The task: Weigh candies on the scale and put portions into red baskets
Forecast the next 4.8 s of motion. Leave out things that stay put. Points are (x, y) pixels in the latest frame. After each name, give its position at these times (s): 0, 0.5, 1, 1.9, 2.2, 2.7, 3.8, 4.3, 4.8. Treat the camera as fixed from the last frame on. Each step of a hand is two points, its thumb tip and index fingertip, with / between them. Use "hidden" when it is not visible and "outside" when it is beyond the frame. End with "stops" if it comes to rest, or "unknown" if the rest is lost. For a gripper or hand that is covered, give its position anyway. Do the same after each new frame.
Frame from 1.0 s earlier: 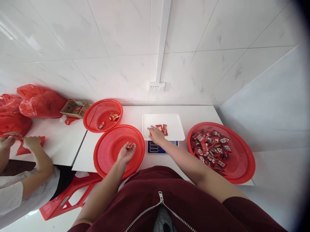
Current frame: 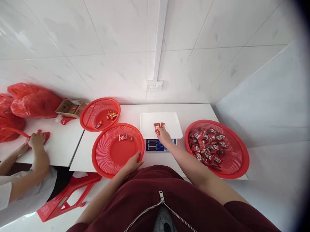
red and orange candy: (157, 131) (113, 155) stops
dark red candy packet: (163, 131) (163, 131) (163, 129) (122, 157) stops
red candy with pale label: (156, 126) (156, 126) (156, 126) (150, 126) (123, 150) stops
small red and gold candy: (163, 125) (163, 125) (163, 125) (163, 125) (161, 124) (141, 131) hidden hidden hidden
red patterned candy: hidden hidden hidden hidden hidden hidden hidden (163, 124) (152, 121)
small dark red candy: hidden hidden hidden hidden hidden hidden hidden (175, 137) (168, 130)
left hand: (142, 160)/(141, 152) (143, 163)/(141, 153) (140, 164)/(140, 152) (139, 166)/(141, 155) (139, 166)/(140, 153) (138, 162)/(138, 150) (184, 136)/(182, 134) (164, 122)/(164, 121) (174, 129)/(172, 129)
right hand: (159, 134)/(157, 131) (149, 133)/(149, 129) (159, 131)/(159, 127) (149, 131)/(148, 126) (157, 127)/(155, 123) (141, 134)/(139, 128) (205, 140)/(203, 137) (178, 136)/(179, 133) (170, 128)/(171, 131)

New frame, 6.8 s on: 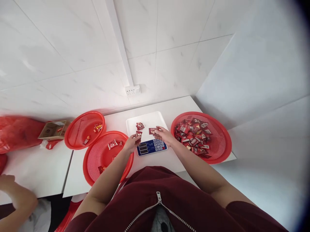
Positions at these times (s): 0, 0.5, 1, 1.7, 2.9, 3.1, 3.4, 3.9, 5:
flat red candy packet: (139, 135) (136, 131) (140, 131) (143, 132) (145, 137) (143, 136) (141, 135) (142, 131) (142, 131)
large red snack packet: hidden hidden hidden hidden (153, 135) (158, 132) (158, 130) (153, 124) (153, 124)
yellow candy: hidden hidden hidden hidden (156, 146) (158, 139) (158, 138) (162, 137) (148, 130)
red candy packet: hidden hidden hidden hidden (147, 144) (140, 140) (136, 139) (137, 144) (163, 150)
left hand: (141, 136)/(138, 135) (137, 134)/(136, 133) (140, 133)/(140, 131) (142, 134)/(142, 132) (150, 137)/(149, 137) (141, 133)/(141, 133) (138, 137)/(137, 136) (138, 144)/(138, 144) (157, 152)/(155, 147)
right hand: (156, 130)/(156, 127) (191, 130)/(194, 125) (187, 136)/(185, 129) (188, 135)/(194, 125) (153, 142)/(152, 137) (155, 137)/(156, 135) (155, 133)/(156, 132) (160, 137)/(161, 132) (163, 146)/(162, 145)

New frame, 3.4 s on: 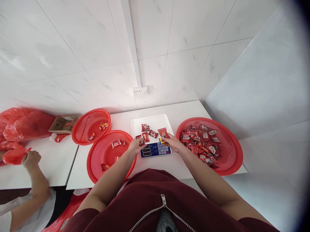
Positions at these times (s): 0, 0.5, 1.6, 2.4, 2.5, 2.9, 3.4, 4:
large red snack packet: (163, 133) (159, 126) stops
yellow candy: (162, 141) (167, 141) (153, 132) stops
red candy packet: (140, 140) (141, 146) (167, 154) hidden hidden hidden hidden hidden
left hand: (142, 139)/(141, 137) (142, 146)/(142, 145) (161, 155)/(159, 150) (156, 140)/(155, 134) (156, 142)/(156, 136) (150, 148)/(150, 144) (148, 151)/(148, 146) (145, 150)/(145, 145)
right hand: (160, 136)/(161, 135) (165, 140)/(166, 136) (167, 150)/(167, 148) (199, 157)/(204, 148) (196, 157)/(202, 148) (208, 142)/(208, 141) (193, 147)/(196, 143) (201, 135)/(201, 132)

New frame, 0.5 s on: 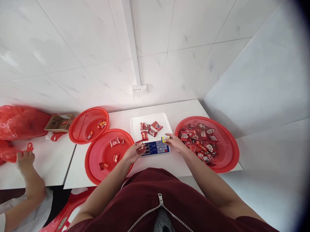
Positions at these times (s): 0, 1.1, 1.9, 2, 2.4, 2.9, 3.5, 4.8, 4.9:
yellow candy: (166, 139) (152, 131) stops
red candy packet: (139, 144) (166, 153) hidden hidden hidden hidden hidden hidden hidden
left hand: (141, 145)/(141, 144) (160, 154)/(158, 148) (155, 139)/(154, 132) (155, 141)/(154, 135) (149, 147)/(149, 143) (147, 150)/(147, 145) (144, 149)/(144, 144) (132, 159)/(133, 146) (130, 159)/(132, 148)
right hand: (164, 139)/(164, 134) (167, 149)/(165, 147) (197, 155)/(202, 147) (194, 155)/(200, 146) (206, 140)/(206, 139) (191, 146)/(194, 142) (199, 133)/(199, 131) (189, 144)/(197, 137) (185, 144)/(191, 137)

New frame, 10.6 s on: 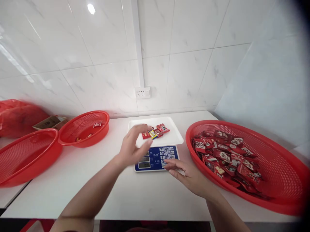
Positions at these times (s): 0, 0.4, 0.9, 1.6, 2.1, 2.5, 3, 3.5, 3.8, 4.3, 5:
flat red candy packet: (146, 135) (145, 135) (144, 136) hidden hidden hidden hidden (136, 131) stops
left hand: (143, 137)/(143, 129) (162, 133)/(156, 124) (145, 135)/(145, 128) (145, 138)/(147, 134) (150, 135)/(151, 128) (148, 137)/(150, 132) (147, 134)/(148, 129) (121, 144)/(121, 137) (130, 150)/(123, 141) (124, 147)/(123, 142) (123, 145)/(122, 140)
right hand: (169, 170)/(162, 162) (175, 168)/(167, 160) (164, 146)/(159, 138) (162, 128)/(159, 125) (159, 138)/(157, 133) (152, 139)/(151, 135) (153, 140)/(150, 135) (176, 178)/(172, 173) (173, 165)/(176, 154) (175, 151)/(172, 145) (167, 152)/(167, 144)

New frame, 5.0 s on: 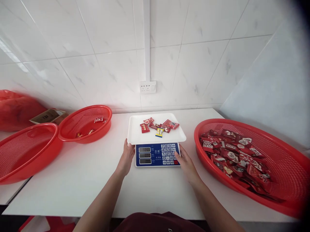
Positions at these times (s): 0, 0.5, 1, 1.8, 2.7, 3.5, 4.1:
red plastic basket: (25, 152) (25, 152) (18, 154) (77, 200) (87, 173) (70, 174) (70, 174)
left hand: (129, 142)/(128, 137) (127, 140)/(130, 136) (23, 162)/(26, 159) (131, 186)/(144, 179) (124, 161)/(140, 163) (139, 171)/(142, 163) (150, 132)/(148, 120)

